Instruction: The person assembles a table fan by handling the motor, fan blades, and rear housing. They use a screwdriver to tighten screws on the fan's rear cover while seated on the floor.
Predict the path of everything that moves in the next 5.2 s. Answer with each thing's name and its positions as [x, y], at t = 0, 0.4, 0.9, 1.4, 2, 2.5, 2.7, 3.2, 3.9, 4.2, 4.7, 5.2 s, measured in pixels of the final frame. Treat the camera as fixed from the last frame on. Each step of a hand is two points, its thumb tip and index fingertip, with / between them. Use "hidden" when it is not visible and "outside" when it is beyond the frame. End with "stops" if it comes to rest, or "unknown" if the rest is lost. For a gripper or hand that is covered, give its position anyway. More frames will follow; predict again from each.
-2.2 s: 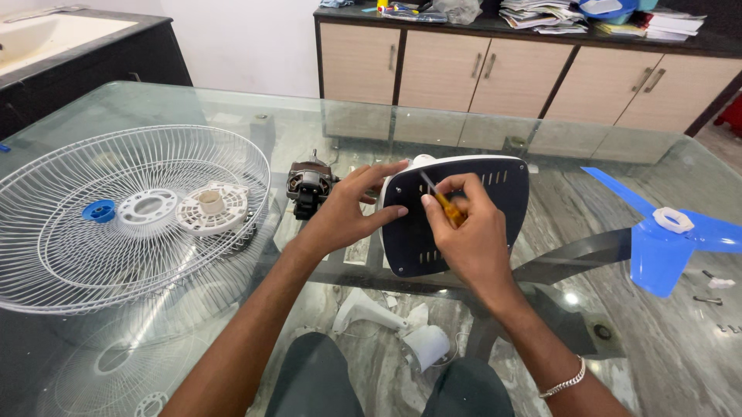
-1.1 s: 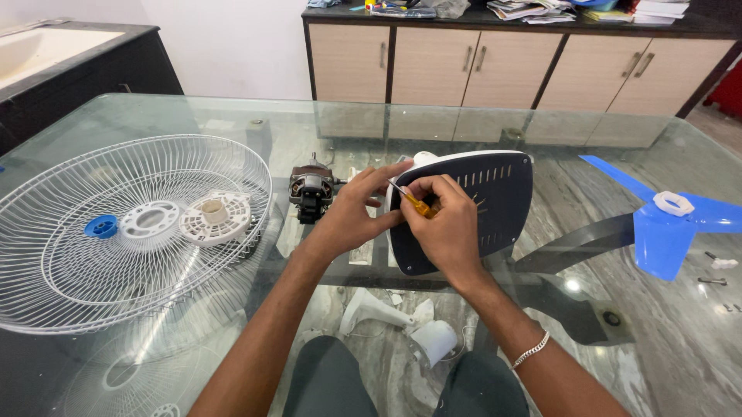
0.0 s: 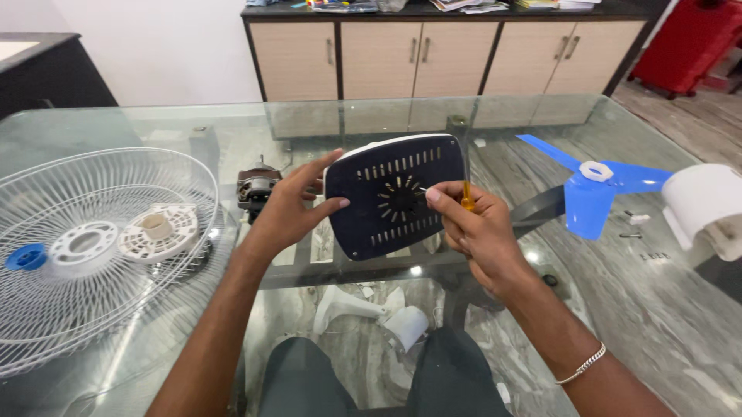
fan base with black vented bottom plate: [397, 197] [400, 197] [404, 198] [406, 199] [404, 199] [405, 199] [403, 198] [395, 197] [394, 193] [398, 194] [411, 180] [406, 186]
yellow-handled screwdriver: [467, 192] [565, 243] [617, 271] [617, 274] [643, 265] [632, 263] [588, 252] [494, 194] [467, 216] [484, 211] [402, 237] [441, 215]
small metal screw: [422, 190] [532, 235] hidden hidden [597, 268] stops
left hand: [345, 206]/[339, 148] [350, 206]/[345, 150] [354, 208]/[349, 151] [355, 209]/[351, 154] [352, 209]/[348, 153] [354, 205]/[350, 152] [360, 205]/[349, 152] [350, 206]/[337, 154] [345, 198]/[314, 150] [347, 231]/[331, 208] [344, 202]/[342, 185] [343, 167]/[334, 146]
right hand: [436, 196]/[433, 200] [537, 241]/[538, 239] [607, 269]/[616, 265] [604, 272]/[617, 272] [625, 260]/[634, 263] [613, 259]/[619, 264] [565, 251]/[567, 255] [478, 186]/[484, 186] [451, 212]/[461, 210] [464, 208]/[477, 203] [406, 253]/[400, 228] [442, 226]/[439, 212]

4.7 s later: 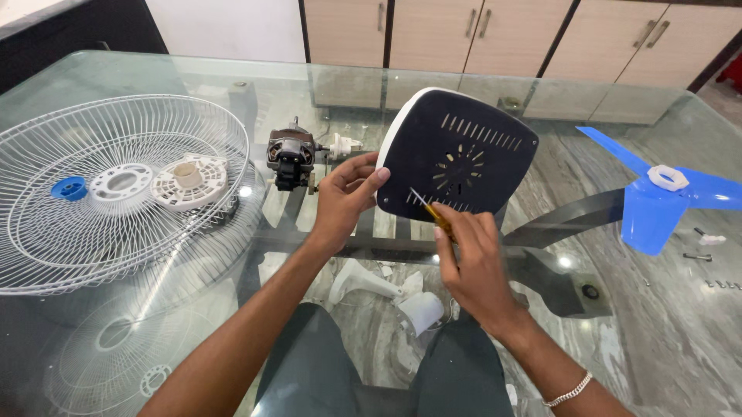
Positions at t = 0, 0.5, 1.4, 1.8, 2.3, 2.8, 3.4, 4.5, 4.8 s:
fan base with black vented bottom plate: [456, 159] [451, 163] [433, 155] [431, 160] [435, 157] [436, 164] [442, 161] stops
yellow-handled screwdriver: [438, 217] [483, 199] [462, 191] [498, 92] [446, 129] [453, 126] [439, 140] [436, 144] [433, 142]
left hand: [382, 173]/[382, 156] [388, 135]/[380, 112] [387, 136]/[380, 82] [392, 149]/[379, 94] [395, 153]/[384, 94] [394, 157]/[386, 97] [400, 161]/[388, 90] [401, 156]/[392, 86] [401, 154]/[391, 84]
right hand: [439, 233]/[438, 207] [482, 211]/[482, 195] [470, 197]/[466, 184] [497, 110]/[501, 82] [443, 136]/[447, 117] [447, 133]/[454, 107] [431, 140]/[435, 127] [430, 141]/[435, 134] [425, 142]/[434, 134]

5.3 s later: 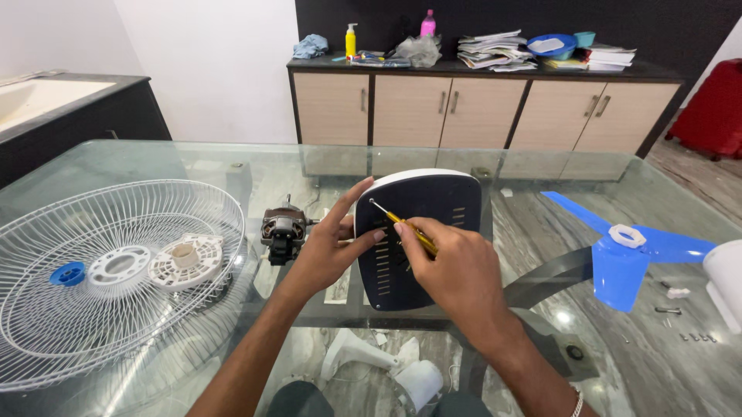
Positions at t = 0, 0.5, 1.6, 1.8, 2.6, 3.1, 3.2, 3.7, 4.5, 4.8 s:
fan base with black vented bottom plate: [417, 240] [417, 242] [400, 253] [402, 252] [413, 253] [412, 252] [414, 250] [418, 243] stops
left hand: [379, 237]/[367, 179] [380, 241]/[370, 183] [364, 245]/[356, 193] [367, 244]/[357, 190] [378, 249]/[375, 186] [379, 247]/[374, 184] [380, 245]/[372, 183] [386, 239]/[373, 182] stops

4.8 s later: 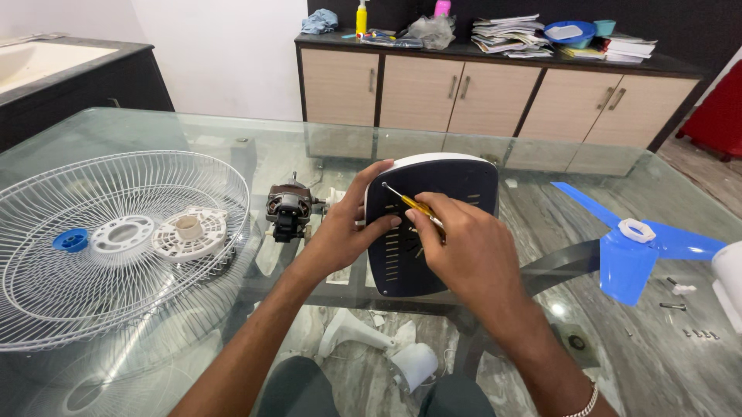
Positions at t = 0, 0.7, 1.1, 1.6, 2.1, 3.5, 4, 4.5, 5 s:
right hand: [412, 214]/[420, 199] [406, 212]/[412, 201] [414, 221]/[414, 196] [417, 213]/[423, 200] [411, 215]/[414, 212] [424, 220]/[425, 197] [415, 213]/[422, 215] [416, 213]/[419, 221] [413, 213]/[416, 220]

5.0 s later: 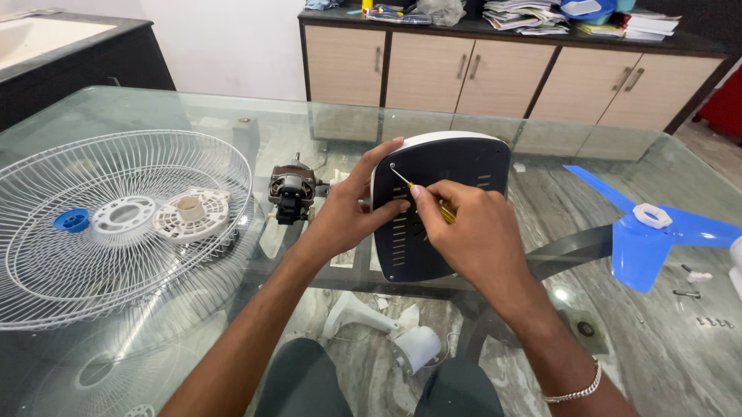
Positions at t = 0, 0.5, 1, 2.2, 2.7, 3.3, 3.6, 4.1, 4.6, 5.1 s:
yellow-handled screwdriver: [425, 196] [426, 195] [426, 194] [445, 182] [457, 195] [463, 191] [461, 187] [461, 185] [459, 186] [459, 190]
right hand: [418, 191]/[420, 199] [418, 193]/[421, 197] [414, 188]/[420, 190] [437, 190]/[438, 169] [446, 194]/[447, 182] [461, 188]/[458, 185] [462, 184]/[456, 183] [465, 182]/[459, 182] [460, 181]/[455, 183] [450, 194]/[445, 175]

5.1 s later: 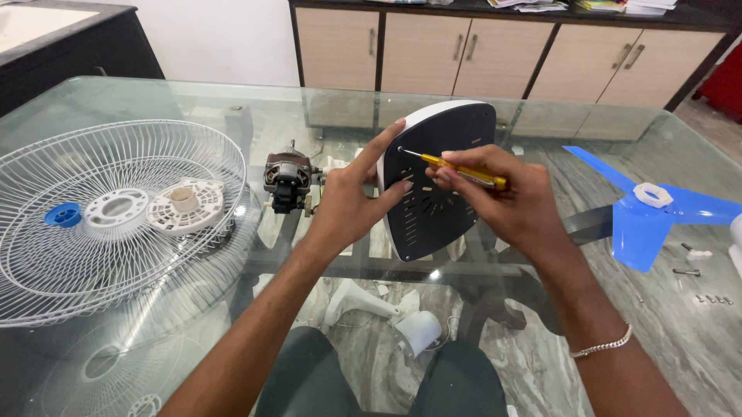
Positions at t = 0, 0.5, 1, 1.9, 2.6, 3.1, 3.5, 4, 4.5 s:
fan base with black vented bottom plate: [437, 181] [436, 181] [435, 179] [432, 181] [433, 177] [427, 176] [423, 176] [420, 185] [421, 182]
yellow-handled screwdriver: [457, 169] [474, 163] [460, 171] [450, 174] [441, 174] [432, 190] [451, 201] [460, 157] [456, 176]
left hand: [410, 185]/[400, 113] [411, 192]/[400, 120] [410, 190]/[398, 119] [404, 191]/[393, 119] [403, 188]/[392, 116] [397, 188]/[385, 120] [390, 189]/[377, 126] stops
right hand: [447, 173]/[442, 154] [459, 164]/[462, 154] [458, 162]/[447, 161] [447, 166]/[437, 161] [432, 178]/[425, 157] [422, 211]/[417, 180] [436, 220]/[434, 190] [444, 162]/[441, 144] [446, 179]/[442, 162]

